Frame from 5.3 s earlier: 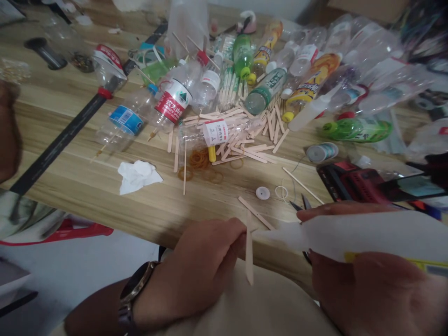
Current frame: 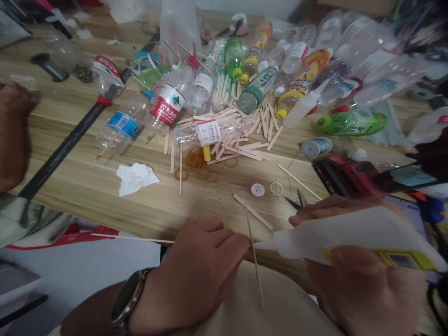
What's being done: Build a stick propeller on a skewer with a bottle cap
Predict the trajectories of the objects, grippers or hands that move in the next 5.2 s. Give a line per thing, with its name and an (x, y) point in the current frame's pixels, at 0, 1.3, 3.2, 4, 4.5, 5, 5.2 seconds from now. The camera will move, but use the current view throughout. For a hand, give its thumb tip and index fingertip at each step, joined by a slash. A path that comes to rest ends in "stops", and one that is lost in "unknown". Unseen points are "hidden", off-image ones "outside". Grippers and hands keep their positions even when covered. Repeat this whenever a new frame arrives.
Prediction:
white glue bottle with yellow label: (354, 239) (382, 235) hidden (387, 273) (371, 280) (364, 268) (369, 271)
left hand: (237, 248)/(242, 260) (242, 245)/(250, 257) (238, 250)/(250, 253) (245, 246)/(253, 251) (240, 253)/(254, 257) (240, 240)/(248, 251) (241, 237)/(246, 249)

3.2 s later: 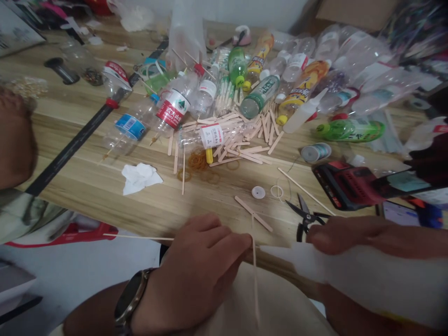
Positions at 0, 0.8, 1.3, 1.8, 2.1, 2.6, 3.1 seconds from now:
white glue bottle with yellow label: hidden (377, 264) (366, 276) (358, 262) (363, 266) (371, 280) (365, 275)
left hand: (240, 248)/(251, 251) (246, 243)/(254, 250) (241, 251)/(255, 256) (242, 239)/(249, 251) (242, 237)/(247, 249) (241, 246)/(249, 256) (240, 246)/(248, 256)

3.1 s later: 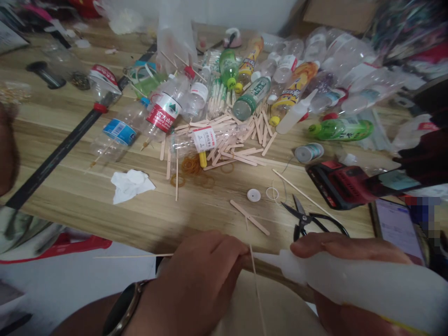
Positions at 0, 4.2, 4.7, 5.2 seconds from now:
white glue bottle with yellow label: (364, 289) (375, 287) (361, 272) (361, 251)
right hand: (361, 301)/(338, 255) (356, 295)/(344, 254) (342, 283)/(327, 240) (379, 256)/(336, 227)

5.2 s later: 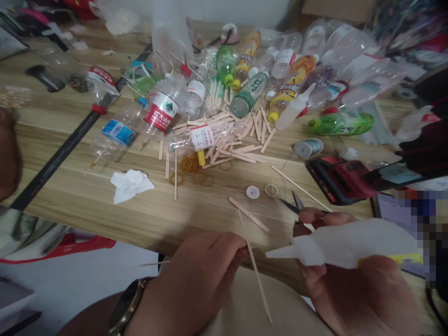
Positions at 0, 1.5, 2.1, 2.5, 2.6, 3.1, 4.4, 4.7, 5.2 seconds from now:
white glue bottle with yellow label: (354, 245) (278, 212) stops
left hand: (236, 249)/(244, 263) (234, 243)/(237, 256) (236, 251)/(240, 263) (229, 253)/(237, 266) (228, 254)/(238, 265) (227, 253)/(238, 263) stops
right hand: (372, 249)/(331, 222) (264, 217)/(279, 198) (259, 253)/(249, 249) (262, 252)/(250, 260) (263, 251)/(253, 261) (267, 246)/(263, 260) (257, 247)/(251, 261) (269, 241)/(271, 260) (260, 246)/(251, 255)

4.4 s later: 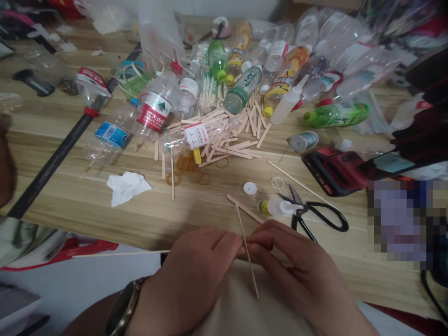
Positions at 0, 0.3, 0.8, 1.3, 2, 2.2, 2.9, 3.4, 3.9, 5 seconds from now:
white glue bottle with yellow label: (274, 206) (274, 206) (274, 206) (274, 206) (274, 206) (274, 206) (274, 206) (274, 206) (274, 206) (304, 231)
wooden stick propeller on a skewer: (246, 245) (245, 243) (246, 244) (246, 246) (245, 246) (246, 246) (243, 243) (231, 231) (234, 231) (234, 224)
left hand: (226, 247)/(236, 260) (223, 248)/(236, 259) (225, 246)/(234, 258) (224, 250)/(235, 261) (223, 248)/(235, 261) (224, 249)/(235, 261) (224, 247)/(235, 258) (220, 232)/(224, 248) (223, 233)/(226, 247) (222, 232)/(231, 237)
right hand: (254, 242)/(248, 257) (265, 236)/(268, 254) (256, 242)/(248, 251) (264, 246)/(258, 257) (260, 246)/(249, 246) (258, 245)/(247, 257) (278, 243)/(279, 265) (275, 242)/(269, 235) (274, 217)/(287, 195) (329, 234)/(298, 215)

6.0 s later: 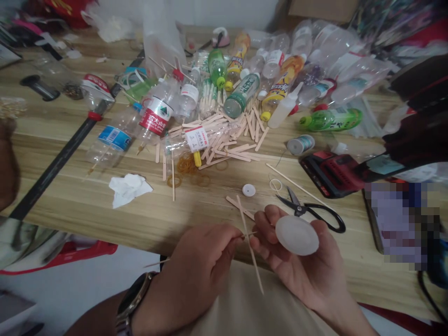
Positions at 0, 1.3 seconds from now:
white glue bottle with yellow label: (295, 234) (320, 243)
right hand: (315, 216)/(278, 224) (285, 250)/(291, 218)

